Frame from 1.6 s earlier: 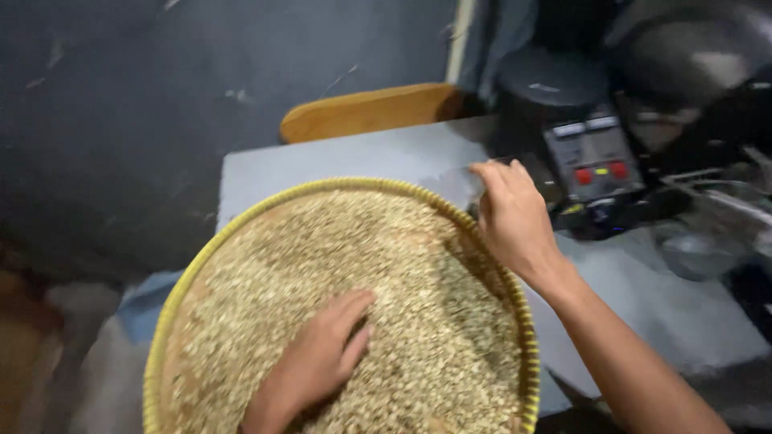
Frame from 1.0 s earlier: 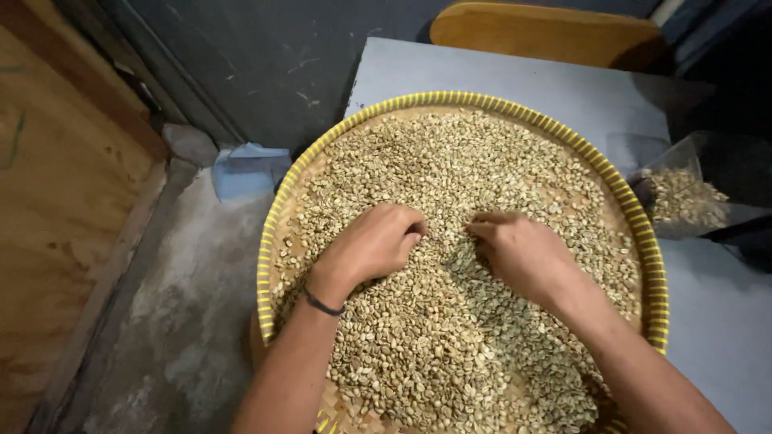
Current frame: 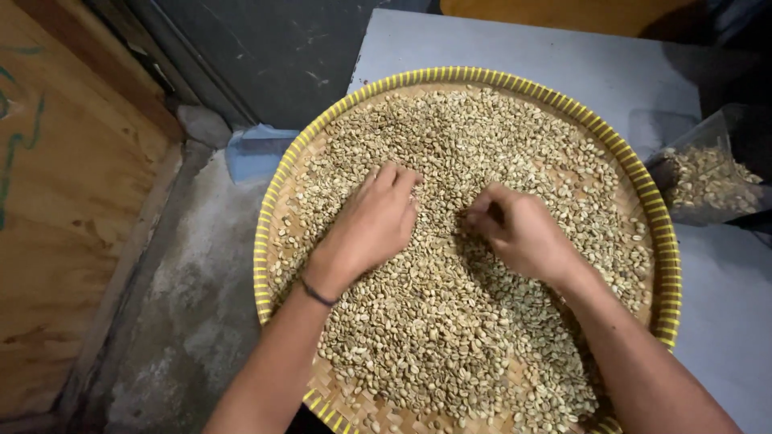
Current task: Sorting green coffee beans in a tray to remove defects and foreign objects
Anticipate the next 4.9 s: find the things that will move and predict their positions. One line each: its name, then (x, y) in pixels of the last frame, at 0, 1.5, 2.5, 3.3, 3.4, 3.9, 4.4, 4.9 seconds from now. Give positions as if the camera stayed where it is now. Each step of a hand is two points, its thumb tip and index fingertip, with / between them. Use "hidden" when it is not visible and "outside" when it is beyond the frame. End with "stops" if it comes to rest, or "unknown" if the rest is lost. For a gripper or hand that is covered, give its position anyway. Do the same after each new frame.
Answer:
left hand: (408, 206)/(419, 188) (410, 217)/(442, 189) (395, 189)/(408, 175) (411, 227)/(425, 229) (399, 211)/(413, 208) (419, 220)/(423, 215) (399, 228)/(411, 223) (402, 234)/(405, 231)
right hand: (478, 227)/(475, 224) (478, 215)/(464, 226) (502, 187)/(492, 195) (482, 197)/(472, 207) (495, 193)/(489, 202) (490, 208)/(482, 201) (453, 242)/(436, 231) (443, 238)/(432, 231)

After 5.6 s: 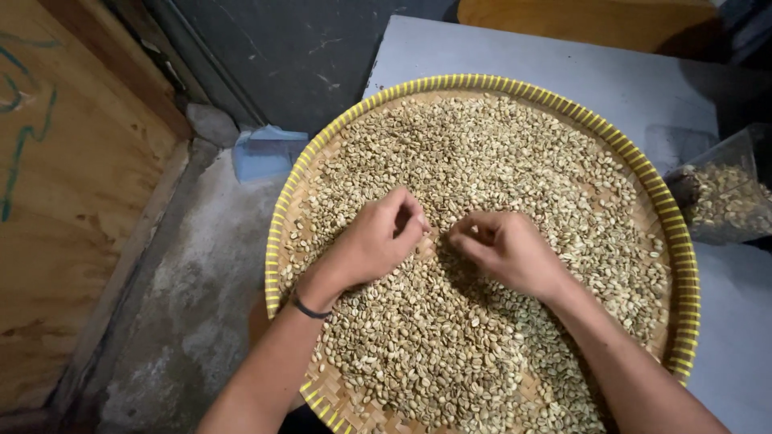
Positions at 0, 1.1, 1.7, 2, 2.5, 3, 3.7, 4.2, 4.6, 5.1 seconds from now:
small handful of green coffee beans: hidden hidden hidden (413, 259) (407, 231) (392, 226) hidden hidden (405, 231) (405, 285)
left hand: (418, 224)/(420, 228) (408, 212)/(415, 220) (427, 272)/(431, 274) (424, 271)/(425, 275) (425, 240)/(430, 244) (420, 240)/(419, 242) (405, 216)/(409, 227) (419, 298)/(423, 278) (404, 242)/(416, 232) (415, 311)/(416, 299)
right hand: (463, 246)/(453, 246) (434, 267)/(427, 265) (486, 241)/(469, 257) (454, 276)/(447, 272) (480, 223)/(475, 234) (449, 263)/(442, 259) (434, 269)/(430, 263) (449, 259)/(443, 264) (465, 268)/(454, 254) (482, 247)/(477, 233)

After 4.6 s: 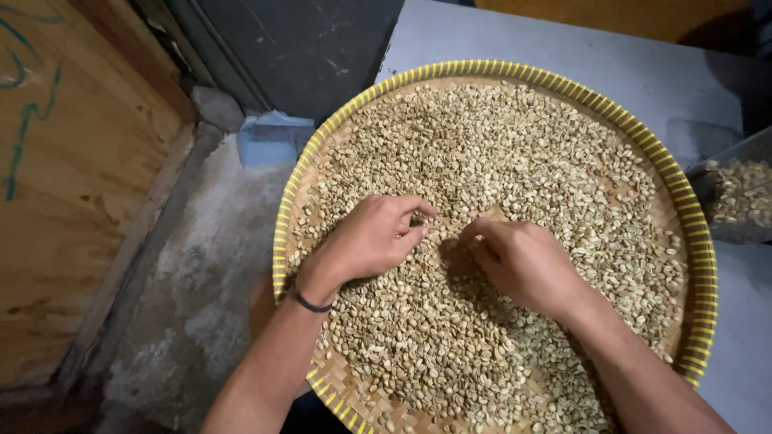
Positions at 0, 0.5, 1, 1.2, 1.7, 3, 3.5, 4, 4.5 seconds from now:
small handful of green coffee beans: (416, 221) (414, 276) (421, 227) (417, 235) (426, 257) (405, 228) hidden hidden hidden
left hand: (415, 232)/(427, 222) (424, 302)/(426, 290) (422, 240)/(433, 234) (421, 244)/(436, 236) (442, 270)/(452, 264) (421, 236)/(427, 235) (441, 247)/(453, 240) (428, 204)/(436, 218) (434, 266)/(442, 267)
right hand: (477, 260)/(465, 245) (494, 239)/(490, 224) (494, 270)/(480, 256) (472, 270)/(458, 259) (494, 243)/(487, 245) (453, 292)/(445, 286) (501, 224)/(484, 231) (472, 264)/(465, 271) (477, 270)/(466, 267)

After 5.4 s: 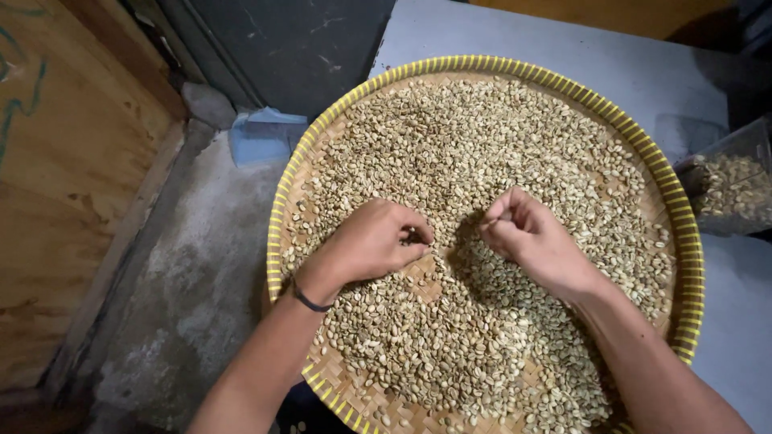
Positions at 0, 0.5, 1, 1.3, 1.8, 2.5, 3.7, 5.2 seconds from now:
small handful of green coffee beans: (410, 235) (413, 232) (422, 250) (421, 250) hidden hidden (413, 220) hidden
left hand: (421, 254)/(429, 249) (418, 245)/(428, 244) (430, 261)/(442, 263) (432, 263)/(441, 264) (431, 268)/(436, 269) (442, 239)/(450, 246) (429, 194)/(428, 208) (444, 227)/(455, 238)
right hand: (495, 228)/(487, 226) (452, 265)/(442, 259) (502, 229)/(493, 231) (471, 268)/(462, 274) (483, 252)/(478, 256) (507, 280)/(496, 272) (474, 240)/(468, 235) (516, 263)/(509, 262)

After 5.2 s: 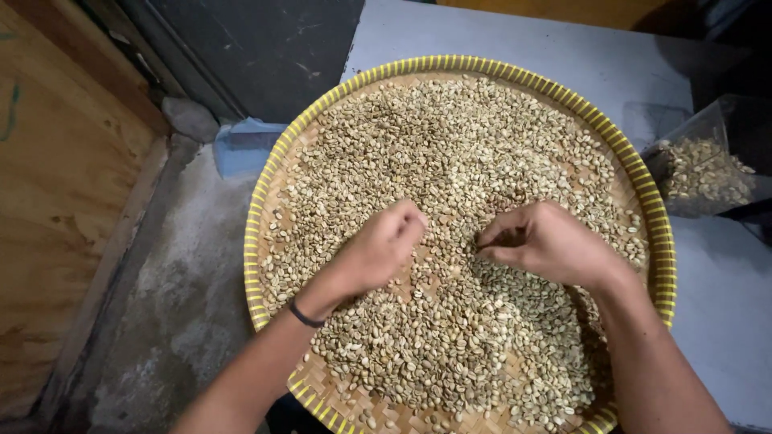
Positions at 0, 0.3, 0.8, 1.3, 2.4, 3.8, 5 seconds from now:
small handful of green coffee beans: hidden (388, 226) (389, 225) (389, 223) (406, 233) hidden hidden
left hand: (417, 225)/(429, 235) (398, 197)/(405, 209) (418, 246)/(428, 244) (396, 200)/(407, 210) (419, 237)/(418, 239) (425, 230)/(431, 251) (411, 208)/(418, 220)
right hand: (488, 256)/(483, 255) (474, 253)/(467, 255) (489, 230)/(486, 235) (449, 256)/(443, 248) (448, 251)/(435, 248) (459, 249)/(451, 245) (450, 264)/(442, 256)

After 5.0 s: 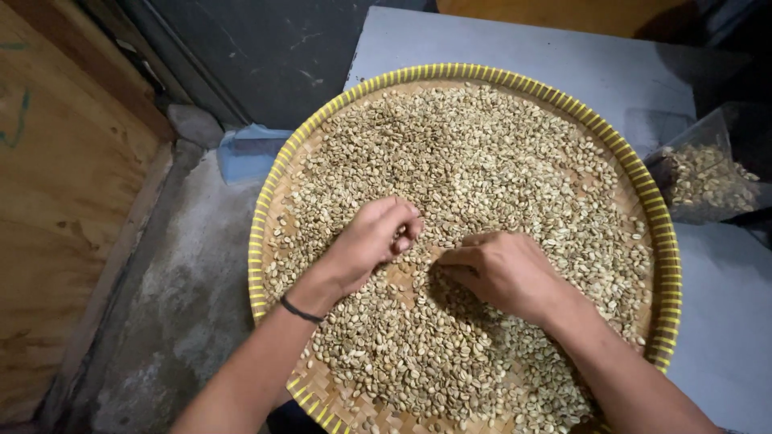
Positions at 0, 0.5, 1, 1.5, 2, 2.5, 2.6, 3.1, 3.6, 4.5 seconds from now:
left hand: (413, 213)/(420, 226) (421, 229)/(426, 241) (436, 268)/(433, 270) (424, 229)/(429, 239) (420, 228)/(431, 234) (433, 247)/(444, 255) (441, 256)/(451, 258) (451, 272)/(457, 268) (412, 204)/(417, 214) (439, 225)/(457, 239)
right hand: (453, 270)/(444, 261) (483, 234)/(470, 239) (474, 258)/(460, 257) (475, 258)/(466, 261) (483, 265)/(472, 262) (482, 273)/(473, 269) (489, 262)/(487, 254) (505, 231)/(502, 233) (467, 269)/(462, 266) (454, 279)/(455, 263)

